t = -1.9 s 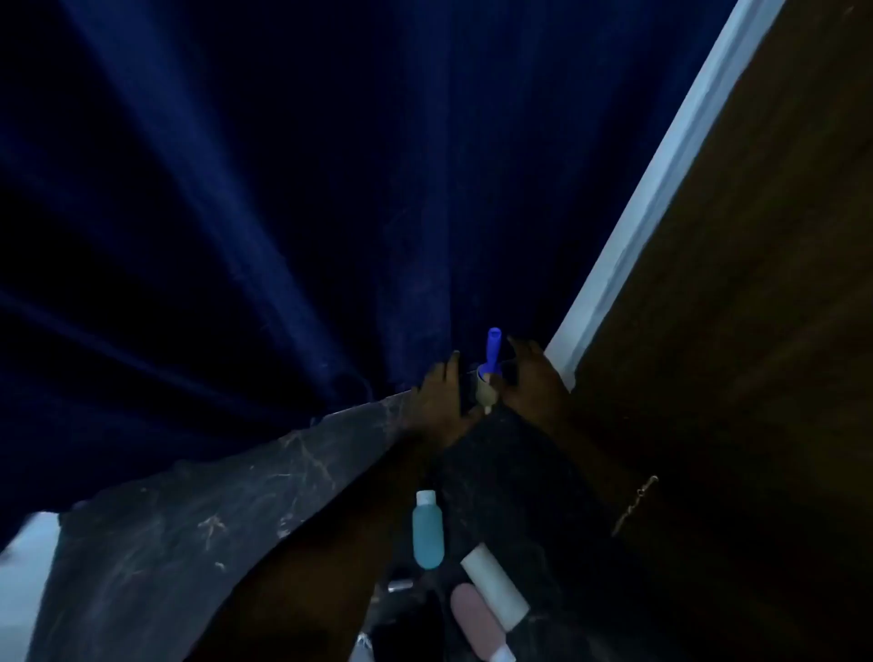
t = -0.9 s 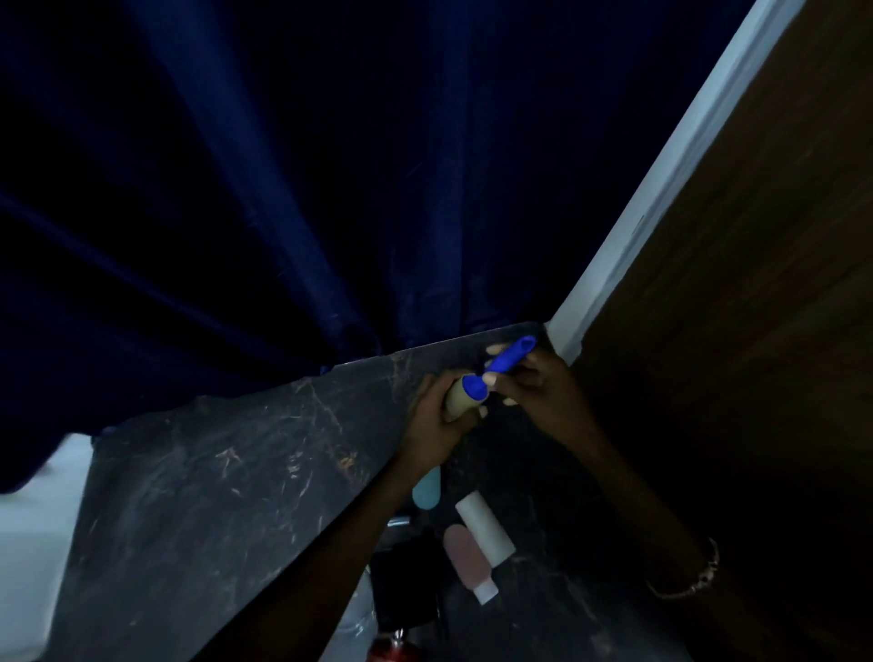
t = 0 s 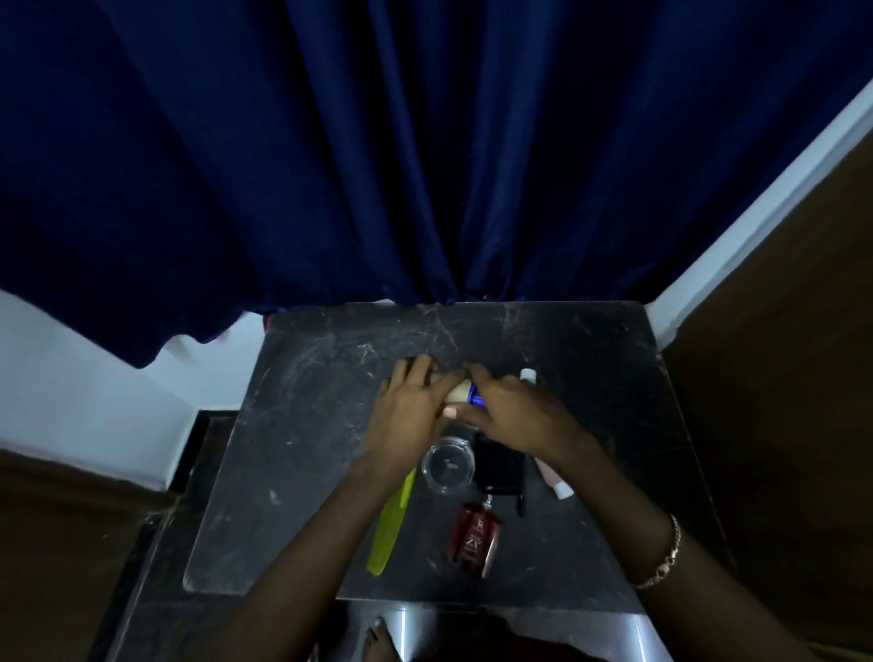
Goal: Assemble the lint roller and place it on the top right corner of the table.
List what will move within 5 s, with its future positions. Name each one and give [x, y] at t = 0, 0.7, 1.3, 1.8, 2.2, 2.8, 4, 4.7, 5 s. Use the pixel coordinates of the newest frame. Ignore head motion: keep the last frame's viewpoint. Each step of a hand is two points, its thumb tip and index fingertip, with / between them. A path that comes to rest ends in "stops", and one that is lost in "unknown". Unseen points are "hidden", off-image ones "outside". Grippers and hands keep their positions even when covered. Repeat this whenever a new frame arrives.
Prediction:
blue lint roller handle: [479, 397] [377, 440] [214, 565] outside [181, 659] outside [201, 534] [428, 432] [539, 417]
brown cardboard tube: [457, 393] [255, 458] [95, 641] outside outside outside hidden hidden hidden
left hand: [457, 411]/[462, 369] [262, 483]/[253, 439] outside/[79, 645] outside outside outside [158, 577]/[100, 531] [392, 451]/[364, 382] [491, 445]/[482, 383]
right hand: [448, 409]/[465, 364] [368, 456]/[390, 448] [194, 579]/[218, 571] outside outside outside [184, 557]/[213, 545] [411, 444]/[426, 447] [523, 426]/[533, 432]

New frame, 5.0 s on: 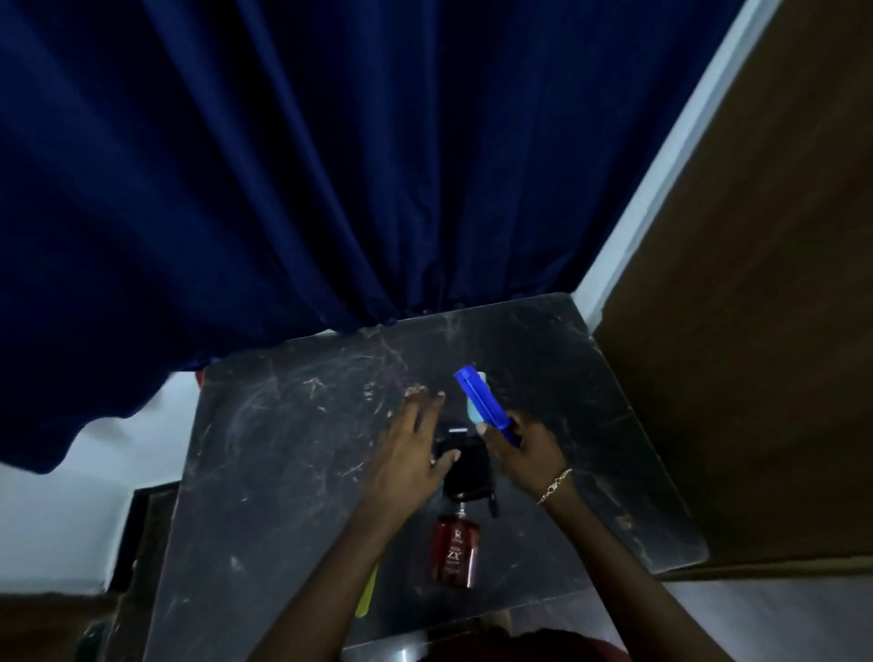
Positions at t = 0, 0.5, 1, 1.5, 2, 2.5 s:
blue lint roller handle: [495, 414] [597, 417] [620, 427] [626, 426] [608, 435] [579, 428]
white lint roll: [531, 438] [531, 438] [540, 448] [557, 420] [545, 409] [547, 416]
left hand: [455, 451]/[436, 392] [527, 436]/[549, 416] [537, 428]/[550, 417] [537, 419]/[559, 398] [520, 418]/[549, 390] [523, 423]/[551, 394]
right hand: [481, 425]/[492, 429] [583, 427]/[588, 432] [607, 435]/[609, 444] [616, 435]/[618, 442] [611, 451]/[604, 432] [553, 443]/[562, 369]

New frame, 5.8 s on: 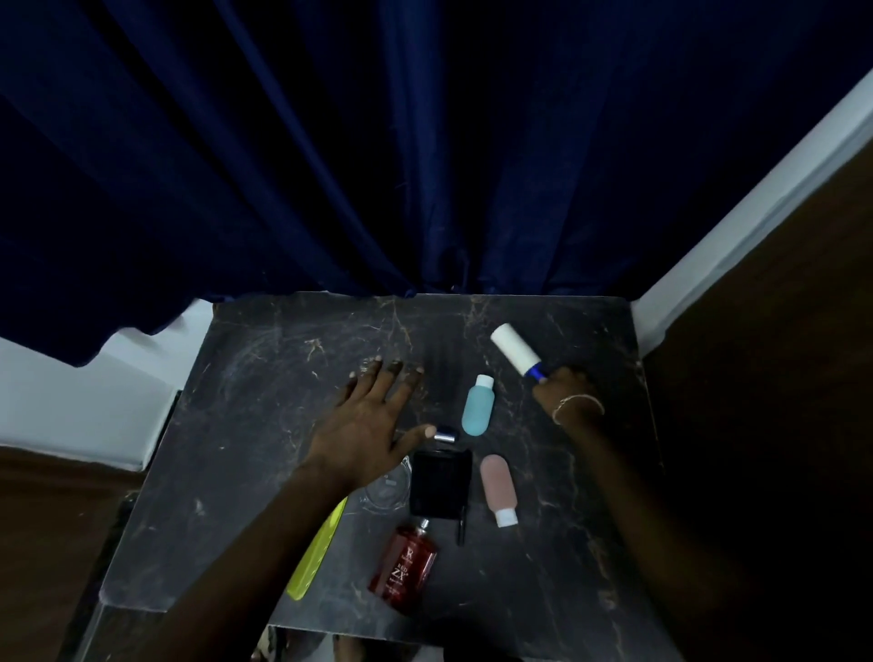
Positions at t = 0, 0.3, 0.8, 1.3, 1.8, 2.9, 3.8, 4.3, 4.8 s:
blue lint roller handle: [537, 373] [533, 377] [532, 377] [531, 378] [589, 333] [571, 331] [558, 328] [526, 353] [560, 329]
white lint roll: [514, 348] [509, 352] [508, 353] [508, 354] [569, 310] [553, 310] [539, 309] [502, 334] [535, 311]

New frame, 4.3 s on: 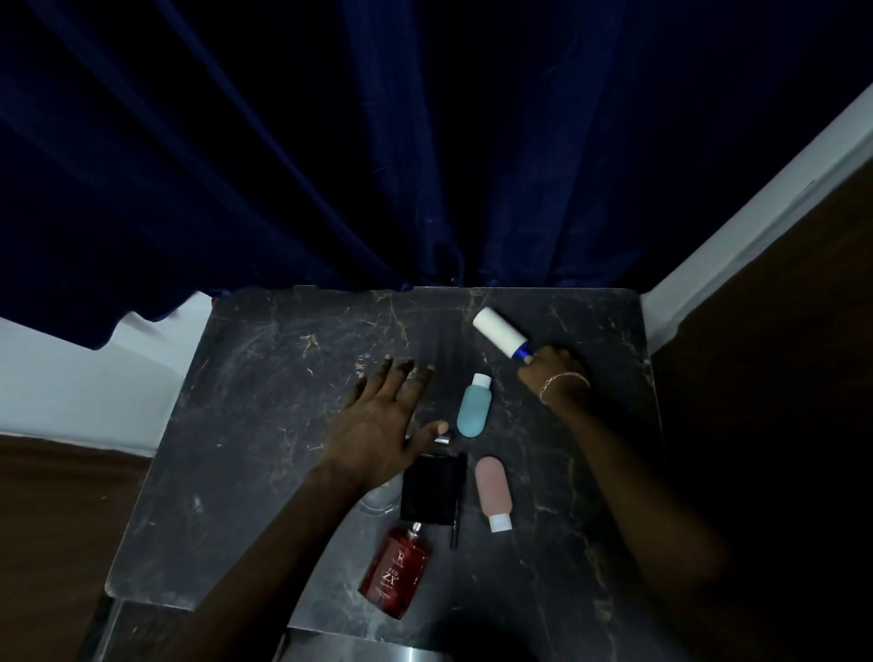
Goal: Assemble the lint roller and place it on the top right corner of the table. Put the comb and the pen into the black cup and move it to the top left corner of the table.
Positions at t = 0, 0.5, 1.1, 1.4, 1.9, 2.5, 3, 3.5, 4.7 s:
blue lint roller handle: [524, 352] [560, 327] [591, 279] [582, 269] [576, 265] stops
white lint roll: [499, 332] [532, 307] [563, 306] stops
black cup: [431, 490] [431, 490] [431, 490] [431, 490] [431, 490] [431, 490] [431, 490] [434, 482] [343, 494]
dark pen: [458, 508] [458, 508] [458, 508] [458, 508] [458, 508] [458, 508] [458, 508] [458, 508] [466, 463]
left hand: [442, 421]/[424, 362] [470, 404]/[452, 351] [572, 322]/[566, 298] [577, 315]/[569, 291] [578, 312]/[568, 288] [535, 310]/[519, 267] [446, 428]/[436, 367] [430, 474]/[409, 467] [356, 544]/[313, 478]
right hand: [522, 368]/[538, 363] [573, 333]/[573, 350] [597, 285]/[600, 270] [583, 275]/[587, 257] [572, 270]/[581, 258] [577, 293]/[620, 246] [476, 420]/[505, 361] [444, 488]/[457, 502] [455, 501]/[466, 482]

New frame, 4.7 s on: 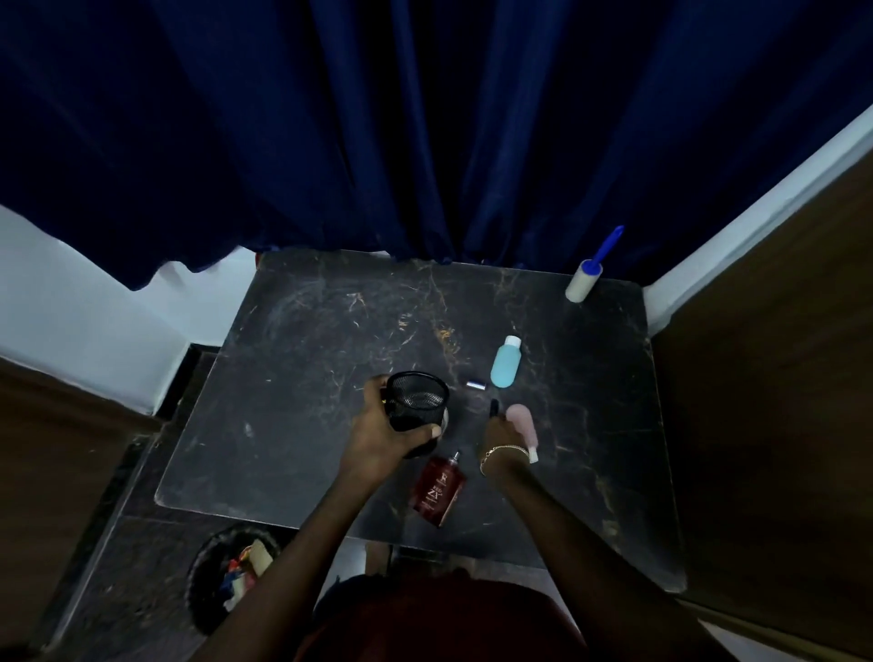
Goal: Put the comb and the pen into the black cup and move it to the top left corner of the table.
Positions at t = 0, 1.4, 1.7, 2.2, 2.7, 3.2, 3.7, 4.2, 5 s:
black cup: [416, 405] [352, 386] [327, 384] [288, 376] [293, 346] [290, 290] [287, 263] stops
dark pen: [494, 411] [391, 360] [358, 359] [304, 358] [306, 333] [298, 279] [294, 250] stops
left hand: [440, 434]/[400, 383] [363, 423]/[334, 360] [338, 419]/[303, 359] [291, 407]/[258, 351] [280, 372]/[262, 326] [284, 314]/[264, 273] [285, 275]/[267, 240] [290, 272]/[264, 235] [278, 317]/[268, 292]
right hand: [499, 426]/[505, 415] [356, 365]/[372, 342] [327, 363]/[333, 338] [318, 403]/[327, 356] [289, 375]/[303, 330] [293, 308]/[299, 278] [295, 277]/[301, 253] [296, 274]/[302, 251] [296, 300]/[311, 260]

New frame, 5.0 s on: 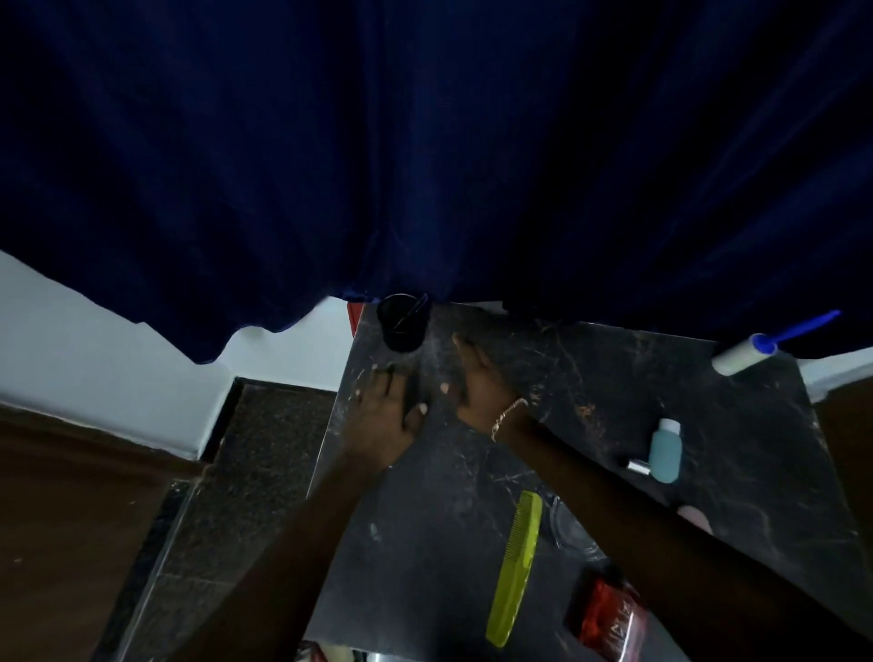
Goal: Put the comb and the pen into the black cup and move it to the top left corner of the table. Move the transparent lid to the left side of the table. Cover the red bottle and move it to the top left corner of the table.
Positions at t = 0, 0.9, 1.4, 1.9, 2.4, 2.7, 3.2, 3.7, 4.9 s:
transparent round lid: [577, 527] [584, 521] [587, 526] [541, 503] [424, 450] [388, 426] [380, 400] [381, 400] [387, 414]
left hand: [422, 403]/[402, 368] [568, 529]/[555, 514] [574, 536]/[564, 516] [518, 511]/[512, 500] [400, 458]/[398, 450] [365, 431]/[364, 428] [361, 408]/[357, 401] [365, 408]/[358, 405] [513, 542]/[504, 494]
right hand: [446, 385]/[459, 335] [624, 524]/[621, 521] [626, 532]/[615, 527] [578, 511]/[565, 500] [454, 454]/[451, 447] [414, 427]/[411, 419] [401, 403]/[400, 397] [404, 404]/[404, 400] [543, 564]/[565, 518]

